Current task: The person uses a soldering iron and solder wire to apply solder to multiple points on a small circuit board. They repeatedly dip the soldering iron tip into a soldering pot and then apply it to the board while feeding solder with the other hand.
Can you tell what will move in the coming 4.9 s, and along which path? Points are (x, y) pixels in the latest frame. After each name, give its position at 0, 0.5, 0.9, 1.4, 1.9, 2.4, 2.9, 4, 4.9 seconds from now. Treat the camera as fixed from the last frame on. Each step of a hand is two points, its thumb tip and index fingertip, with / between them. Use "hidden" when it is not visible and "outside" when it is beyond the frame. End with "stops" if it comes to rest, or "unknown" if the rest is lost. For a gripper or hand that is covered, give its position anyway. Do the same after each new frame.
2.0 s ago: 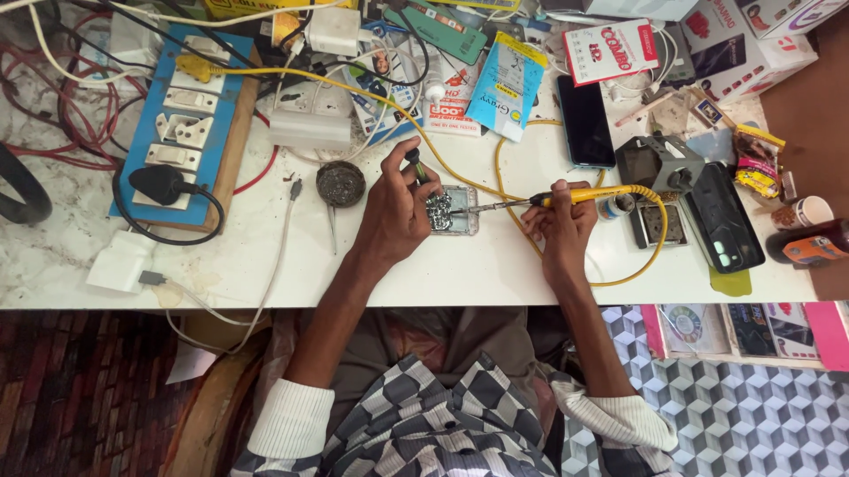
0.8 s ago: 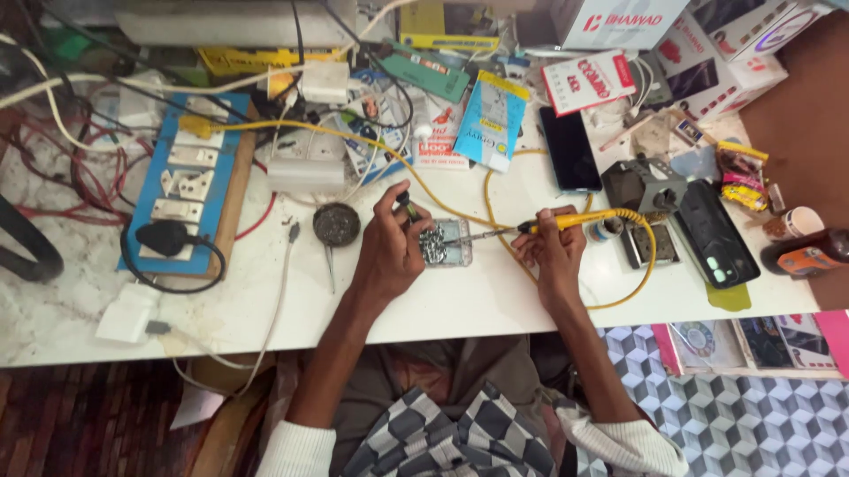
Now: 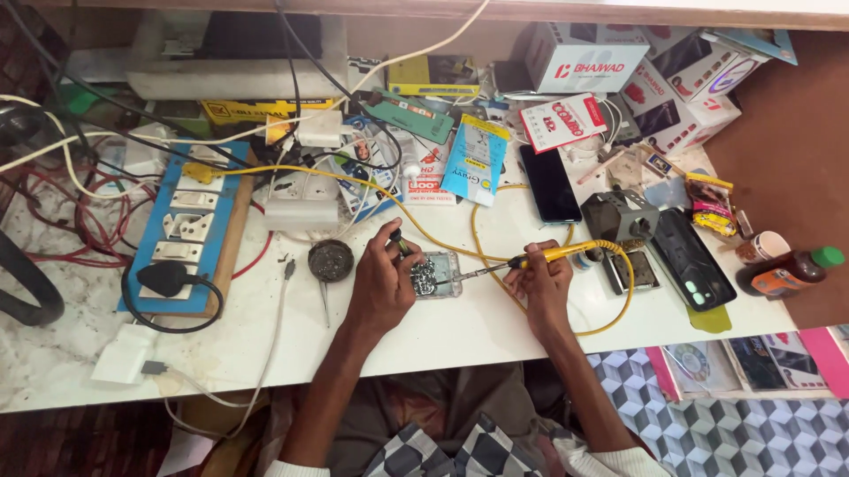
right hand: (533, 246)/(528, 255) (541, 244)/(533, 256) (553, 239)/(536, 250) (538, 245)/(528, 252) (536, 246)/(528, 258) (533, 244)/(525, 256) (540, 244)/(527, 255) (537, 244)/(533, 248) (531, 246)/(527, 254)

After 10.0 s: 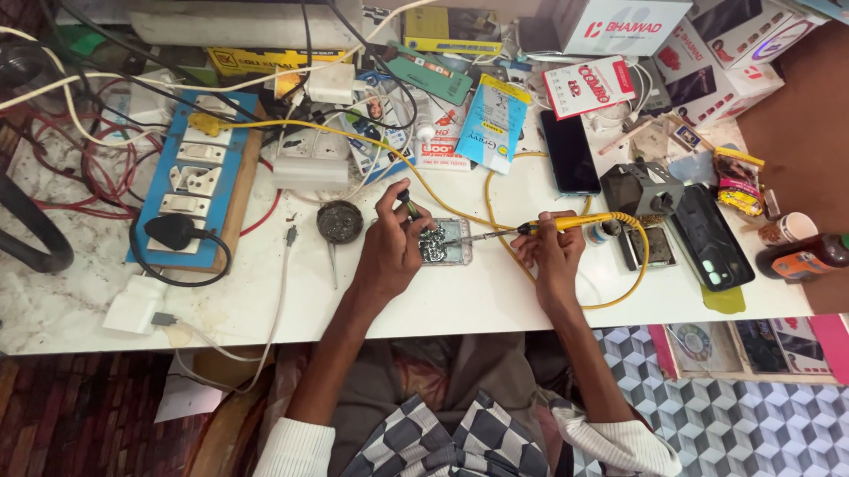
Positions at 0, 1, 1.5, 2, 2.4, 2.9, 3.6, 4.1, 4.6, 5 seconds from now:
yellow soldering iron: (543, 227) (553, 229) (555, 236) (562, 230) (560, 229) (549, 228) (542, 233) stops
left hand: (420, 221)/(403, 181) (422, 227)/(404, 190) (426, 227)/(410, 190) (427, 228)/(410, 191) (421, 228)/(408, 188) (425, 227)/(409, 189) (433, 228)/(417, 190) (433, 231)/(415, 196) (425, 215)/(408, 176) (426, 220)/(406, 181)
right hand: (547, 214)/(543, 224) (557, 216)/(550, 225) (572, 217)/(555, 233) (573, 220)/(560, 225) (568, 216)/(564, 223) (558, 217)/(543, 220) (548, 223)/(541, 227) (543, 224)/(538, 227) stops

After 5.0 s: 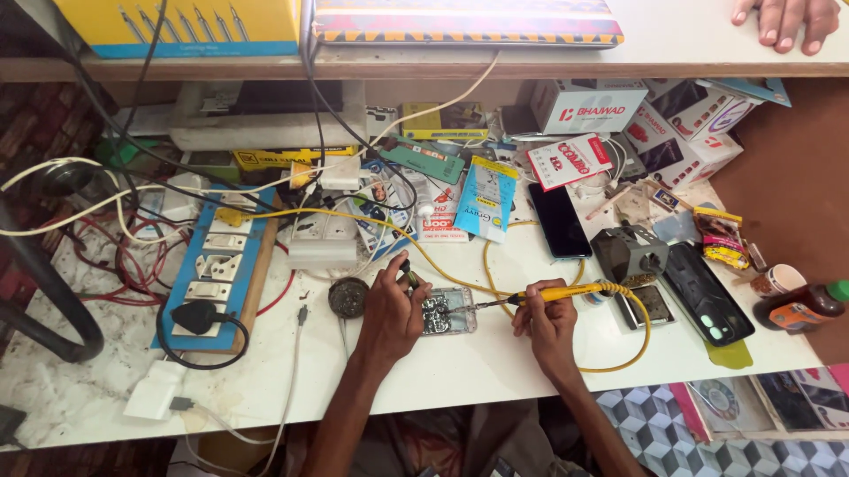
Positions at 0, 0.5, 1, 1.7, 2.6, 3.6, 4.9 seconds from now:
yellow soldering iron: (533, 295) (535, 294) (546, 298) (549, 301) (553, 297) (540, 286) (523, 290)
right hand: (534, 289)/(530, 292) (537, 289)/(531, 292) (559, 279)/(544, 293) (566, 282)/(549, 298) (558, 283)/(550, 291) (548, 275)/(542, 279) (526, 281)/(524, 287)

